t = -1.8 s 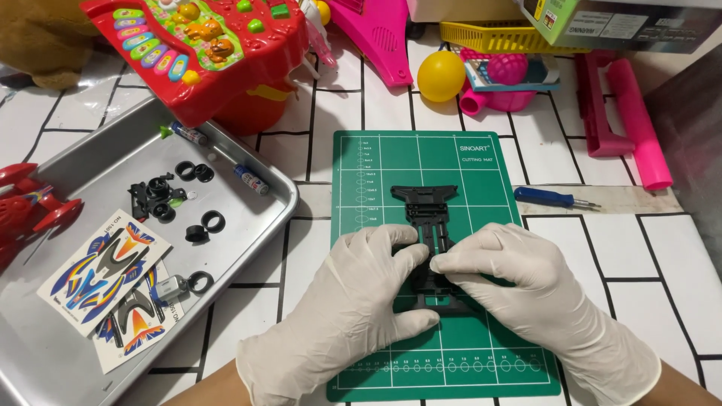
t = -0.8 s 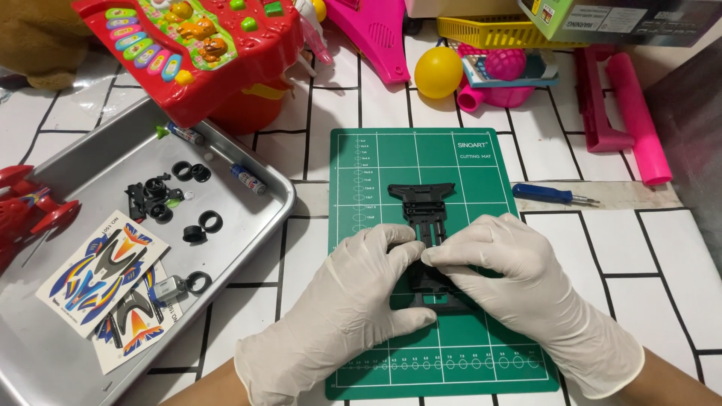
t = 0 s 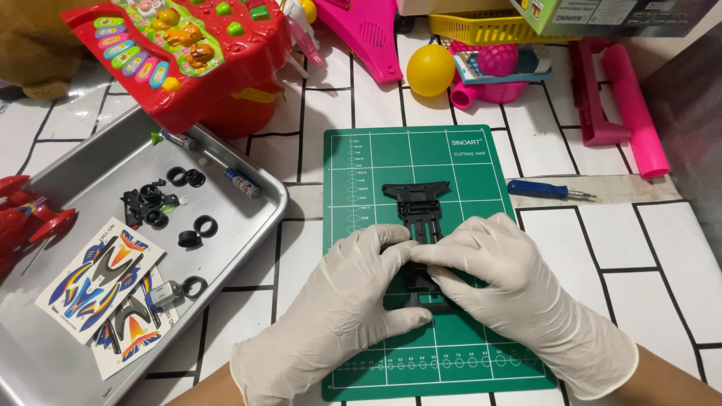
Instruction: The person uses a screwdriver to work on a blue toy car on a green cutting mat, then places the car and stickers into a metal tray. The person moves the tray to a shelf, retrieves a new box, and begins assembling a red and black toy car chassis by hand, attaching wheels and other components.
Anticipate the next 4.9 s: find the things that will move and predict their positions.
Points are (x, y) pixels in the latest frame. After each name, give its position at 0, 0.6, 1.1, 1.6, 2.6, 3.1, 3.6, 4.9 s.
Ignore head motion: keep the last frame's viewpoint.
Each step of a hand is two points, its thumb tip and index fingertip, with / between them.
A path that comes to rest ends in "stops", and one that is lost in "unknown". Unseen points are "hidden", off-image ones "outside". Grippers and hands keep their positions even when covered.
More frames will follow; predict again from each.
right hand: (430, 261)/(414, 253) (441, 268)/(413, 248) (434, 271)/(412, 217) (442, 264)/(420, 209) (464, 256)/(427, 214) (457, 282)/(403, 238) (458, 283)/(403, 238) (456, 276)/(404, 237)

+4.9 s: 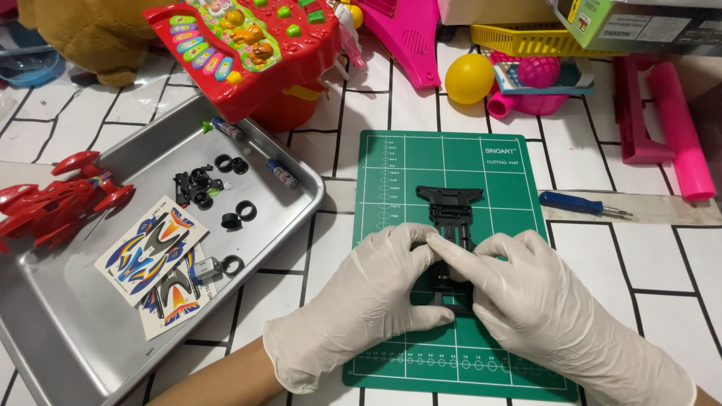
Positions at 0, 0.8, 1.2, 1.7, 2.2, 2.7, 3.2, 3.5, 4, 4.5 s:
long black plastic cover piece: (182, 187) (182, 187) (182, 187) (187, 178) (180, 190) hidden hidden hidden hidden (152, 192)
left hand: (446, 321)/(442, 253) (411, 291)/(405, 240) (181, 193)/(194, 175) (179, 190)/(199, 177) (174, 193)/(172, 184) (150, 188)/(172, 180) (183, 194)/(193, 190) (182, 192)/(190, 193) (180, 182)/(189, 182) (424, 292)/(428, 259)
right hand: (481, 281)/(433, 237) (533, 246)/(499, 217) (535, 249)/(501, 227) (534, 246)/(505, 225) (532, 249)/(501, 231) (528, 250)/(499, 235) (527, 250)/(497, 237) (529, 250)/(499, 237) (534, 249)/(504, 236) (490, 294)/(482, 259)

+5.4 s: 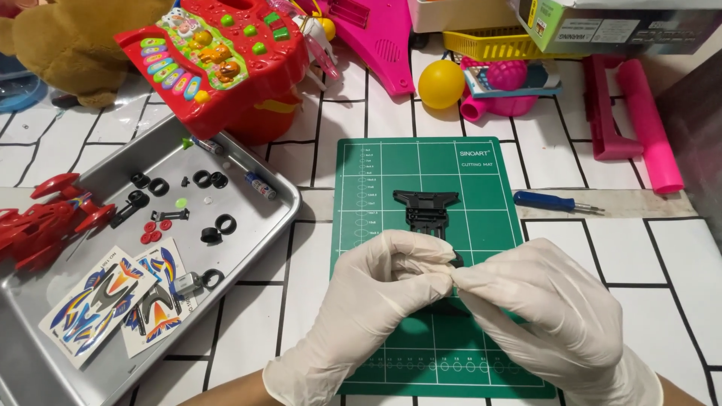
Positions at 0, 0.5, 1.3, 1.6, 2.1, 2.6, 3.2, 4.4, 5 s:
black toy car chassis: (430, 248) (430, 254) (422, 254) stops
left hand: (449, 282)/(447, 252) (429, 316)/(409, 186) (425, 331)/(399, 210) (424, 331)/(397, 208) (422, 329)/(395, 209) stops
right hand: (456, 287)/(469, 269) (453, 261)/(448, 216) (433, 273)/(428, 254) (431, 269)/(425, 253) (421, 248)/(419, 254) (424, 259)/(409, 235) (421, 268)/(407, 235) (424, 259)/(401, 228) (423, 257)/(402, 231)

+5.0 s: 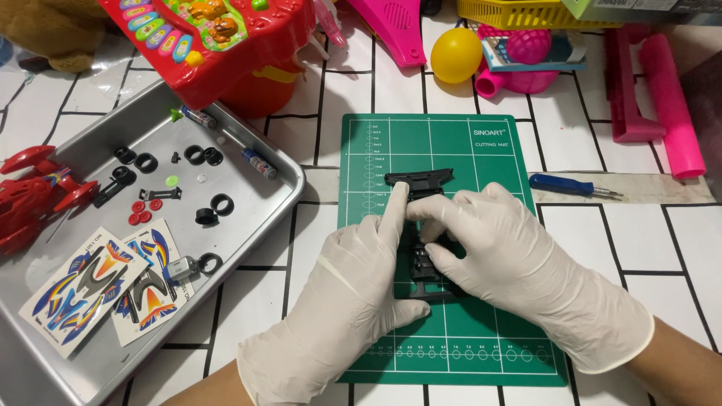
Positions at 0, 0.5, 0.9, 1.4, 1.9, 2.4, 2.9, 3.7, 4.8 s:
left hand: (425, 314)/(400, 187) (427, 316)/(399, 185) (436, 313)/(391, 175) (251, 205)/(255, 203) (163, 162)/(182, 136) (174, 168)/(174, 126) (437, 263)/(448, 209) (440, 243)/(442, 193) (413, 227)/(401, 152)
right hand: (432, 241)/(412, 213) (461, 227)/(445, 189) (469, 215)/(455, 210) (468, 215)/(454, 209) (469, 213)/(455, 206) (469, 210)/(454, 203) (475, 225)/(473, 210) (451, 244)/(448, 234) (441, 192)/(400, 150)

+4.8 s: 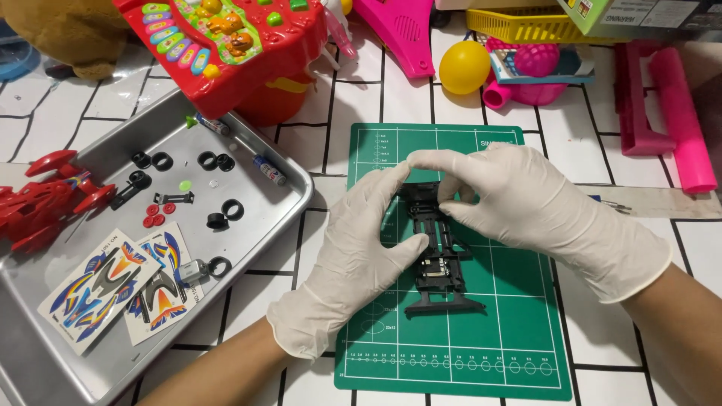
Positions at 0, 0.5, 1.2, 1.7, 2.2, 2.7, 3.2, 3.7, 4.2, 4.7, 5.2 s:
colourful sticker sheet: (99, 291) (99, 291) (99, 291) (99, 291) (99, 291) (99, 291) (99, 291) (92, 256) (83, 256) (66, 257) (30, 235)
left hand: (422, 237)/(412, 164) (422, 240)/(412, 177) (423, 243)/(407, 169) (424, 245)/(405, 170) (424, 244)/(406, 163) (418, 233)/(396, 161) (181, 242)/(202, 216) (115, 280)/(134, 241) (107, 277)/(122, 242) (79, 270)/(108, 254) (77, 229)/(88, 211)
right hand: (450, 203)/(411, 161) (445, 189)/(413, 164) (441, 187)/(399, 161) (444, 193)/(396, 163) (445, 196)/(407, 162) (467, 257)/(444, 235) (502, 246)/(479, 236) (500, 246)/(479, 231) (500, 246)/(479, 231) (500, 250)/(478, 230) (502, 244)/(477, 229)

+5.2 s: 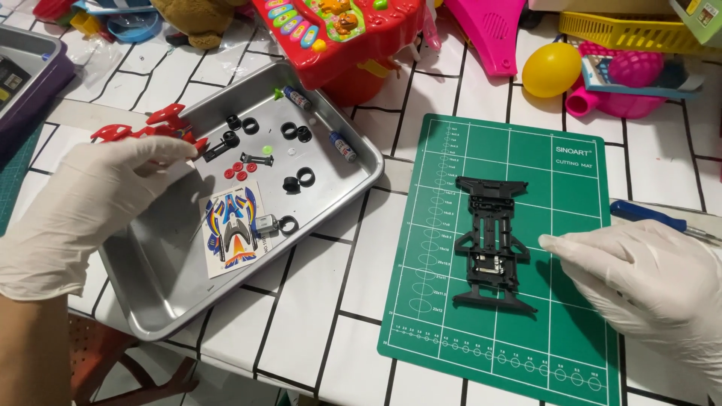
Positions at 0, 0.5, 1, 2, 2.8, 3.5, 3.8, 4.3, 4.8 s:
colourful sticker sheet: (152, 168) (160, 254) (175, 255) stops
red toy car body shell: (147, 132) (147, 132) (156, 132) (169, 120) (185, 130) (220, 164) stops
left hand: (183, 171)/(192, 158) (109, 186)/(163, 150) (176, 169)/(192, 142) (193, 152)/(190, 141) (186, 154)/(200, 147) (527, 272)/(537, 255) (525, 281)/(537, 259) (510, 283)/(520, 238) (509, 275)/(518, 238)
right hand: (568, 249)/(546, 227) (570, 258)/(547, 226) (568, 256)/(547, 228) (572, 251)/(550, 232) (574, 251)/(556, 234) (536, 286)/(538, 241) (534, 272)/(535, 229) (534, 268)/(547, 228) (530, 263)/(546, 234)

